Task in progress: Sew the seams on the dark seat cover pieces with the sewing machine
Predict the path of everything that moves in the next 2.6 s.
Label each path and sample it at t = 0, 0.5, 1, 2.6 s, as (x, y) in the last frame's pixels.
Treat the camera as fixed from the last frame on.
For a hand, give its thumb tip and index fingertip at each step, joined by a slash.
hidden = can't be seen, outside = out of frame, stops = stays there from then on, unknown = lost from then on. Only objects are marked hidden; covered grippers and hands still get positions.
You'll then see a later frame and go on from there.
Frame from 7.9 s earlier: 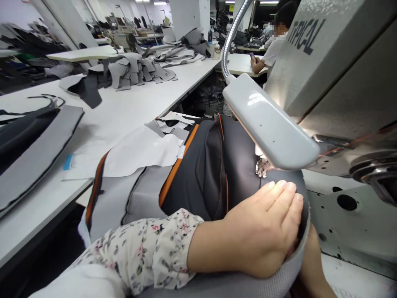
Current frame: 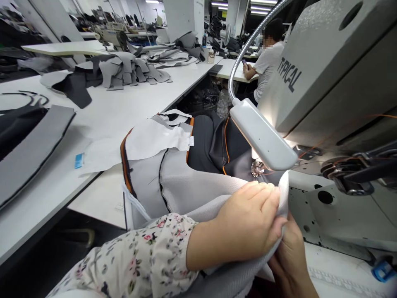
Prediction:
left hand: (285, 221)/(281, 193) (284, 218)/(267, 208) (288, 224)/(268, 206) (285, 225)/(271, 207)
right hand: (268, 207)/(269, 189) (265, 215)/(260, 217) (260, 224)/(259, 221) (259, 220)/(260, 214)

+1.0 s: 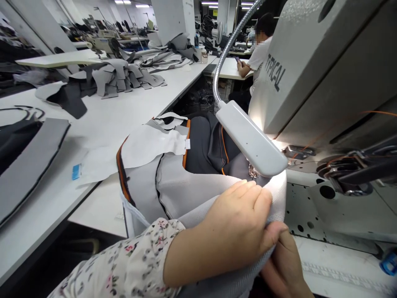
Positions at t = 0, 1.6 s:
right hand: (260, 227)/(259, 223) (258, 223)/(260, 215)

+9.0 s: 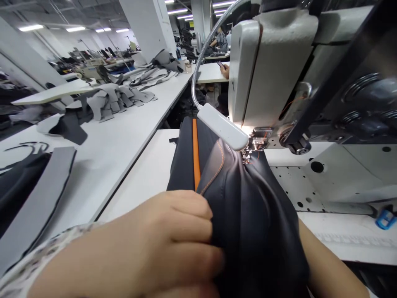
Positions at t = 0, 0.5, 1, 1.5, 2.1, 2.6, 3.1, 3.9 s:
dark seat cover with orange trim and grey backing: (236, 203) (249, 207) (227, 180) (231, 179) (227, 167) (234, 205) (225, 201) (218, 216)
left hand: (233, 286)/(227, 268) (236, 218)/(247, 191) (243, 216)/(250, 197) (241, 211)/(248, 196) (239, 194)/(246, 180) (236, 171)/(246, 170) (228, 169)/(244, 171) (232, 186)/(237, 188)

